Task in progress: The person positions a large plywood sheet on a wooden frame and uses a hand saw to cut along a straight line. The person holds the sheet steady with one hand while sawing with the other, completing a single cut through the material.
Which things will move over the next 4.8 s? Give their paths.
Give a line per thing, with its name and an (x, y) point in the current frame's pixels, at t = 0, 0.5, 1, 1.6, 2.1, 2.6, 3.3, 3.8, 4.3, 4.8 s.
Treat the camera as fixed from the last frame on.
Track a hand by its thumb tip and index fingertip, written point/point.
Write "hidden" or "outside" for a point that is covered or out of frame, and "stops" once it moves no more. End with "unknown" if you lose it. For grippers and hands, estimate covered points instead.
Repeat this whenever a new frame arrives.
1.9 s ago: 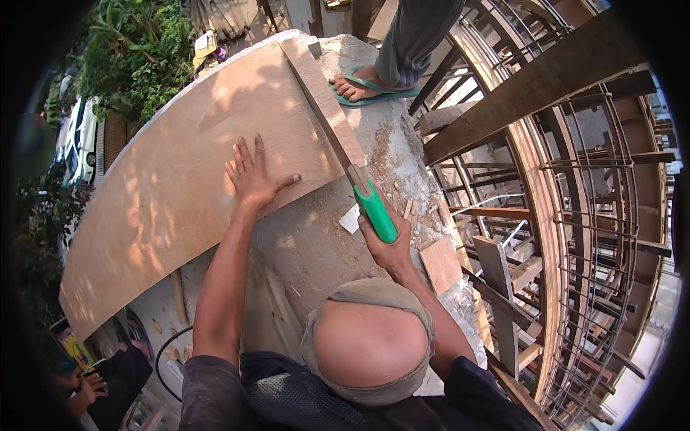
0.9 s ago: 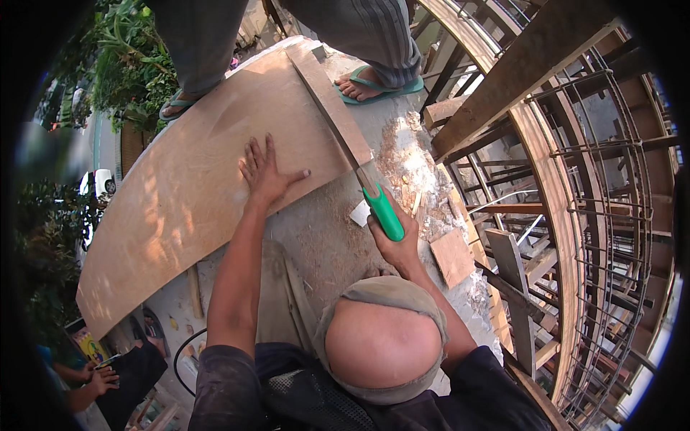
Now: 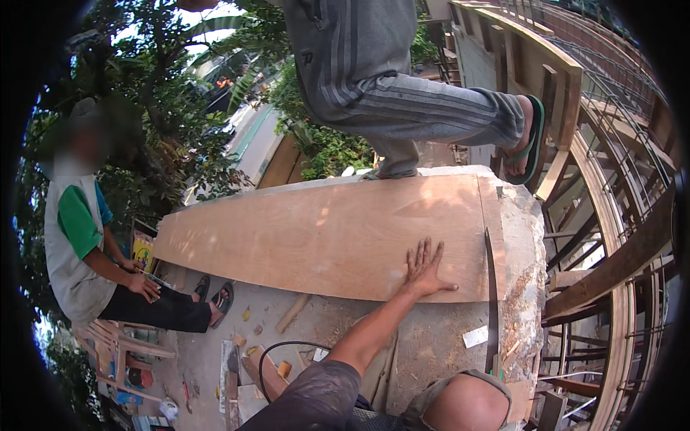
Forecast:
hand saw with green handle: (494, 323) (491, 314) (508, 327) (499, 299) (506, 302) (507, 314) (501, 271) (505, 307) (502, 319) (500, 315)
right hand: (497, 349)/(514, 329) (486, 373)/(504, 353) (502, 367)/(518, 347) (495, 337)/(507, 319) (503, 342)/(516, 322) (505, 348)/(517, 325) (503, 310)/(509, 295) (503, 346)/(514, 326) (500, 353)/(513, 330) (499, 353)/(511, 332)

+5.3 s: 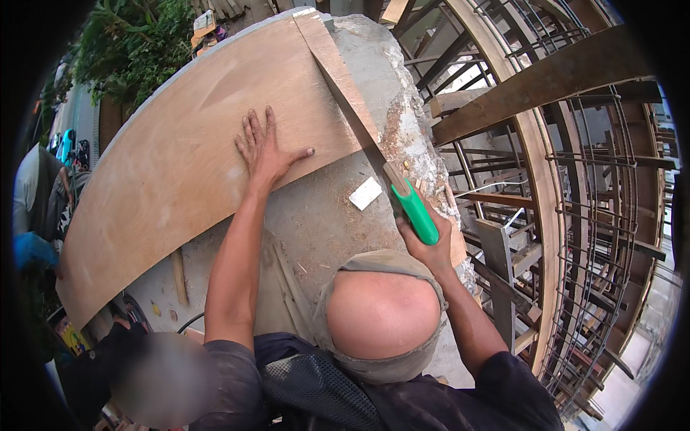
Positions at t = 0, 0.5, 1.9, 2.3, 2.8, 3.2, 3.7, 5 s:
hand saw with green handle: (379, 162) (382, 148) (397, 180) (401, 178) (385, 151) (392, 175) (380, 142) (411, 224)
right hand: (400, 220)/(406, 185) (394, 201)/(405, 167) (406, 239)/(418, 207) (417, 240)/(426, 206) (403, 216)/(410, 184) (410, 244)/(419, 211) (394, 210)/(404, 177) (417, 271)/(432, 238)

